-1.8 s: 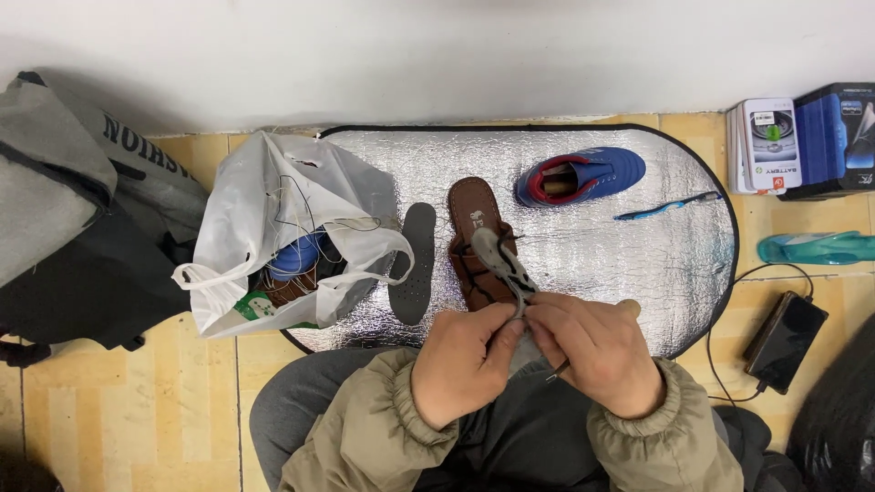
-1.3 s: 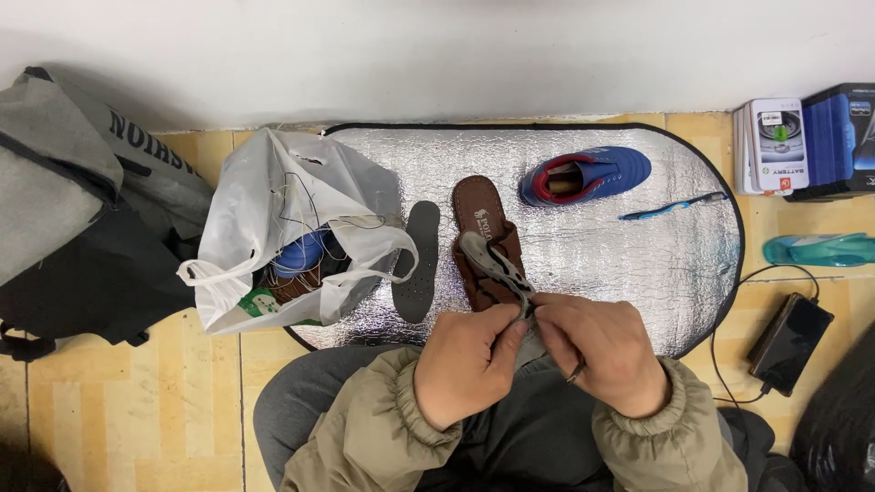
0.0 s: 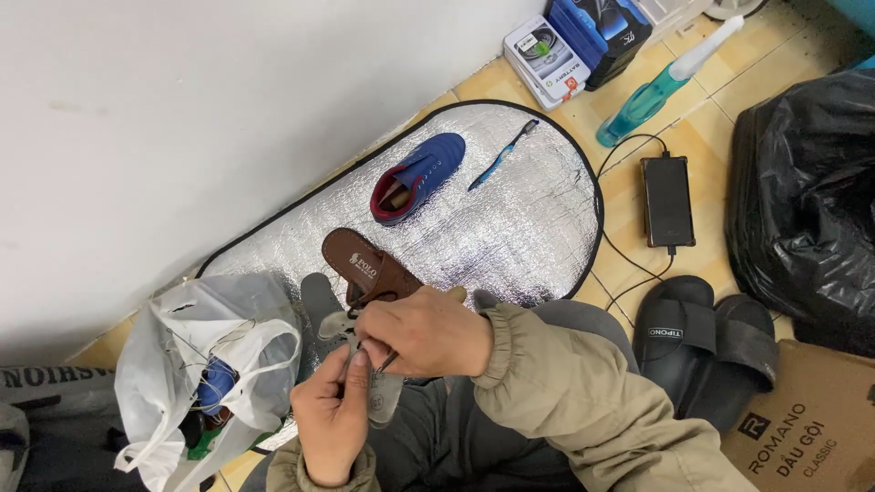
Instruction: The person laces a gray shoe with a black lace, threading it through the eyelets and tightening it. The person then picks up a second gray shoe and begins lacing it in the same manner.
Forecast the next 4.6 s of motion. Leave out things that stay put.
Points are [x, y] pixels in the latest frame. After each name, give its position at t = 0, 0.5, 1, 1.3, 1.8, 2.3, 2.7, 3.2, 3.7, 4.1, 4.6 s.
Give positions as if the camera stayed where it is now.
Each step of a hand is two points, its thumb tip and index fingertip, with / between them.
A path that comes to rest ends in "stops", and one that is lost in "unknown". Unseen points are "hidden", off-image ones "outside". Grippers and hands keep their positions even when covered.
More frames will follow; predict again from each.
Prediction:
gray perforated insole: [361, 353] [421, 340] [457, 322] [481, 302] [492, 291] [506, 290] [518, 283] [507, 284] [509, 282] [500, 279] [476, 264]
black shoelace: [361, 328] [420, 321] [467, 308] [497, 303] [499, 287] [510, 313] [522, 285] [524, 321] [517, 314] [534, 307] [606, 283]
wooden-handled awl: [432, 317] hidden hidden hidden hidden hidden [585, 363] [590, 365] [595, 367] [619, 356] [697, 330]
left hand: [361, 362]/[363, 352] [418, 357]/[418, 346] [459, 347]/[462, 332] [464, 336]/[470, 320] [484, 339]/[488, 327] [487, 340]/[497, 324] [499, 338]/[509, 316] [487, 333]/[494, 316] [491, 335]/[501, 316] [480, 324]/[487, 306] [460, 302]/[463, 285]
right hand: [373, 336]/[375, 331] [444, 335]/[429, 324] [474, 334]/[468, 324] [505, 310]/[516, 275] [510, 330]/[503, 316] [519, 349]/[511, 327] [531, 342]/[515, 318] [529, 350]/[529, 303] [530, 343]/[529, 306] [576, 315]/[582, 305] [735, 285]/[743, 283]

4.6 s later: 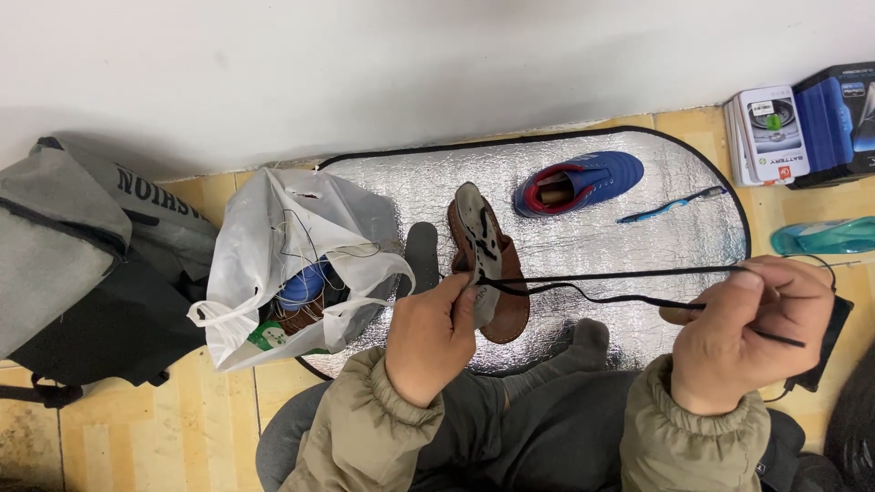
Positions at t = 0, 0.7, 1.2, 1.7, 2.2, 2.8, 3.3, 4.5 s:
gray perforated insole: [483, 260] [448, 241] [504, 292] [536, 286] [512, 289] [517, 314] [523, 305] [515, 316]
black shoelace: [615, 276] [628, 263] [559, 231] [599, 234] [559, 235] [561, 227] stops
wooden-handled awl: [711, 323] [717, 286] hidden hidden hidden [605, 319] [606, 329] [591, 325]
left hand: [468, 297]/[471, 281] [434, 279]/[435, 262] [492, 300]/[502, 290] [504, 306]/[503, 291] [485, 302]/[494, 281] [502, 320]/[511, 298] [502, 322]/[513, 295] [501, 329]/[496, 337]
right hand: [751, 275]/[759, 272] [805, 241]/[781, 240] [532, 325]/[498, 287] [557, 294]/[543, 294] [551, 347]/[544, 291] [551, 314]/[545, 303] [550, 323]/[545, 316] [549, 330]/[542, 324]

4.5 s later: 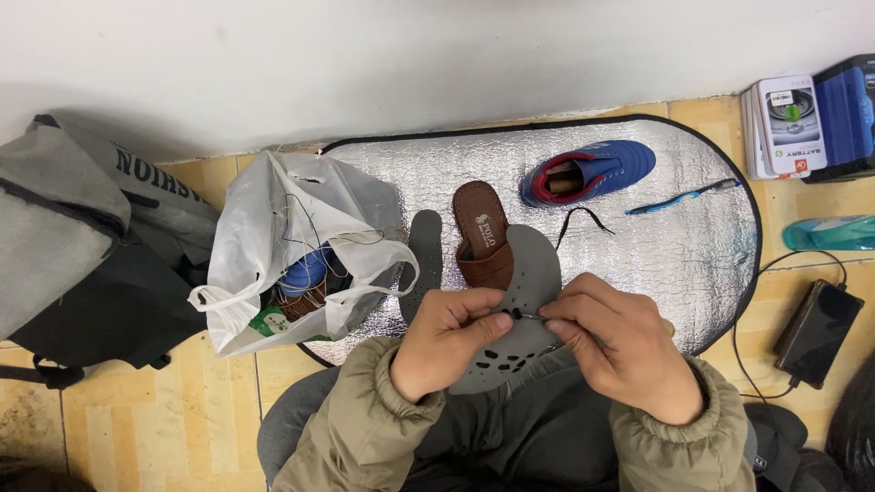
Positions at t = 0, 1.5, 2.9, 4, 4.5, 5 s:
gray perforated insole: [520, 312] [523, 283] stops
black shoelace: [567, 219] [567, 219] [567, 218] [538, 315] [576, 333] [592, 320]
wooden-handled awl: [599, 323] [568, 352] [577, 354] [582, 360] hidden hidden
left hand: [504, 324]/[500, 333] [507, 307]/[519, 308] [504, 307]/[519, 305] [506, 312]/[523, 300] [506, 308]/[521, 299] [505, 310]/[518, 313]
right hand: [555, 327]/[548, 320] [531, 310]/[531, 298] [539, 313]/[541, 298] [524, 324]/[531, 292] [540, 315]/[543, 300] [553, 312]/[558, 300]

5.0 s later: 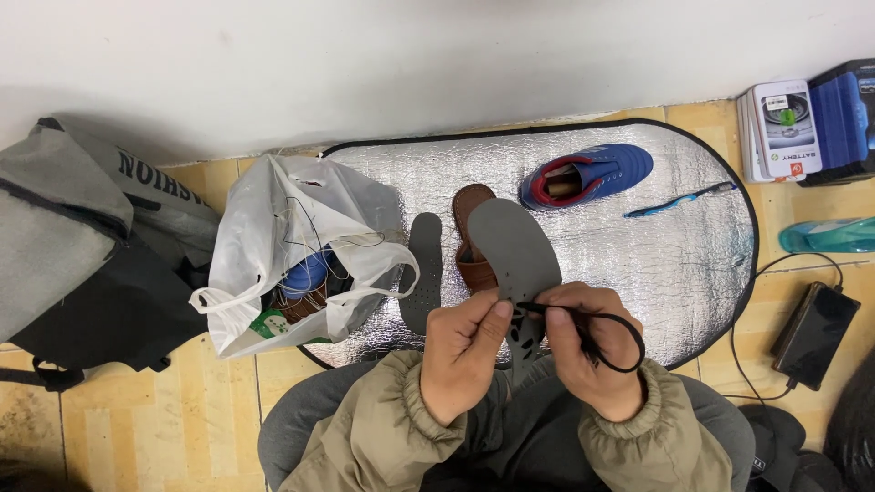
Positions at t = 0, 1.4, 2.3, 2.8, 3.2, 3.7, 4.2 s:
black shoelace: [591, 321] [580, 322] [581, 329] [585, 329] [597, 326] [587, 298] [585, 299]
right hand: [552, 313]/[558, 302] [530, 324]/[539, 293] [529, 325]/[535, 294] [533, 313]/[536, 304] [533, 314]/[538, 305] [566, 298]/[564, 292] [566, 301]/[562, 295]

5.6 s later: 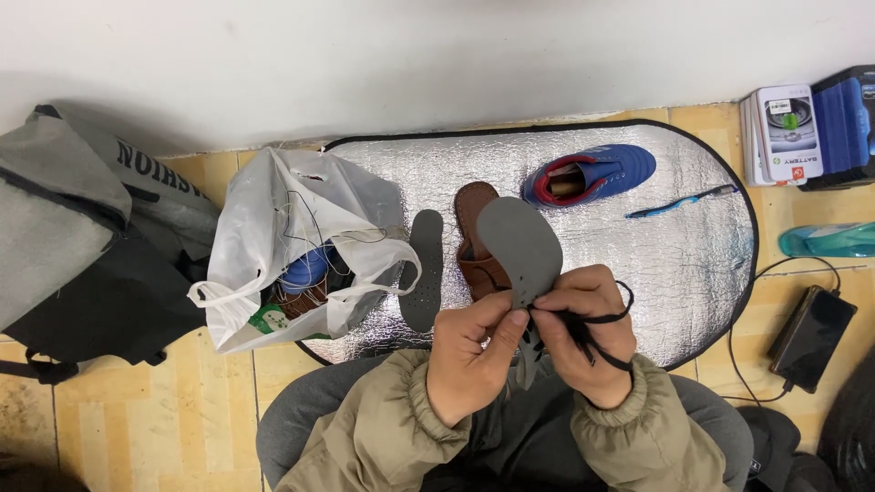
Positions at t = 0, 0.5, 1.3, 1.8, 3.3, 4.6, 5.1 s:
gray perforated insole: [528, 290] [530, 292] [532, 296] [530, 289] [476, 260] [524, 290] [537, 269]
black shoelace: [585, 324] [588, 319] [589, 317] [585, 317] [524, 249] [528, 248] [547, 247]
left hand: [518, 320]/[529, 318] [517, 317]/[527, 321] [520, 319]/[534, 305] [521, 316]/[527, 300] [438, 253]/[457, 252] [462, 277]/[500, 268] [512, 303]/[526, 278]
right hand: [537, 313]/[543, 302] [546, 309]/[554, 305] [550, 309]/[553, 302] [546, 310]/[550, 302] [580, 253]/[594, 248] [558, 308]/[539, 308] [531, 296]/[528, 292]

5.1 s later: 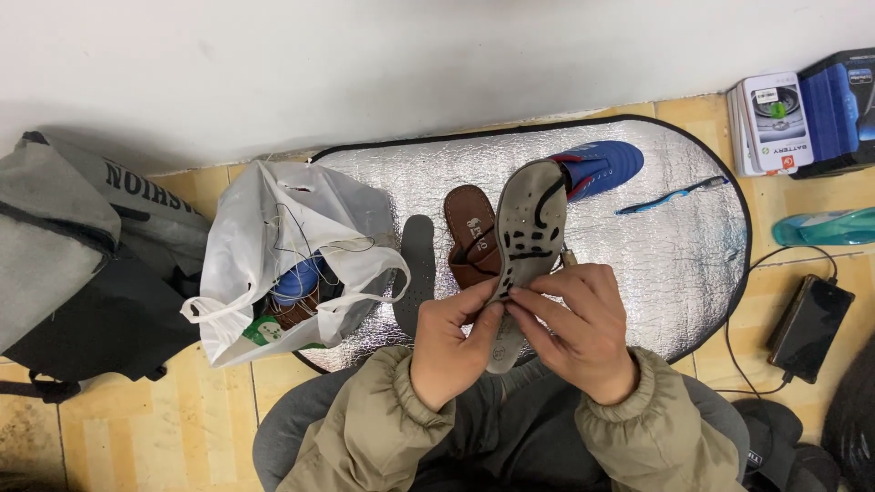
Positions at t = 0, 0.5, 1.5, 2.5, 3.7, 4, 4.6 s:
gray perforated insole: [520, 271] [544, 269] [542, 272] [551, 277] [553, 287] stops
black shoelace: [528, 249] [555, 256] [545, 261] [544, 263] [538, 275] stops
left hand: [497, 305]/[510, 279] [503, 324]/[518, 292] [503, 302]/[491, 263] [508, 292]/[531, 280] [519, 302]/[527, 294] [512, 304]/[515, 310] [496, 305]/[495, 310]
right hand: [514, 298]/[509, 294] [517, 309]/[522, 301] [532, 284]/[523, 274] [532, 296]/[522, 287] [532, 305]/[530, 286] [536, 303]/[533, 285] [538, 302]/[538, 284]

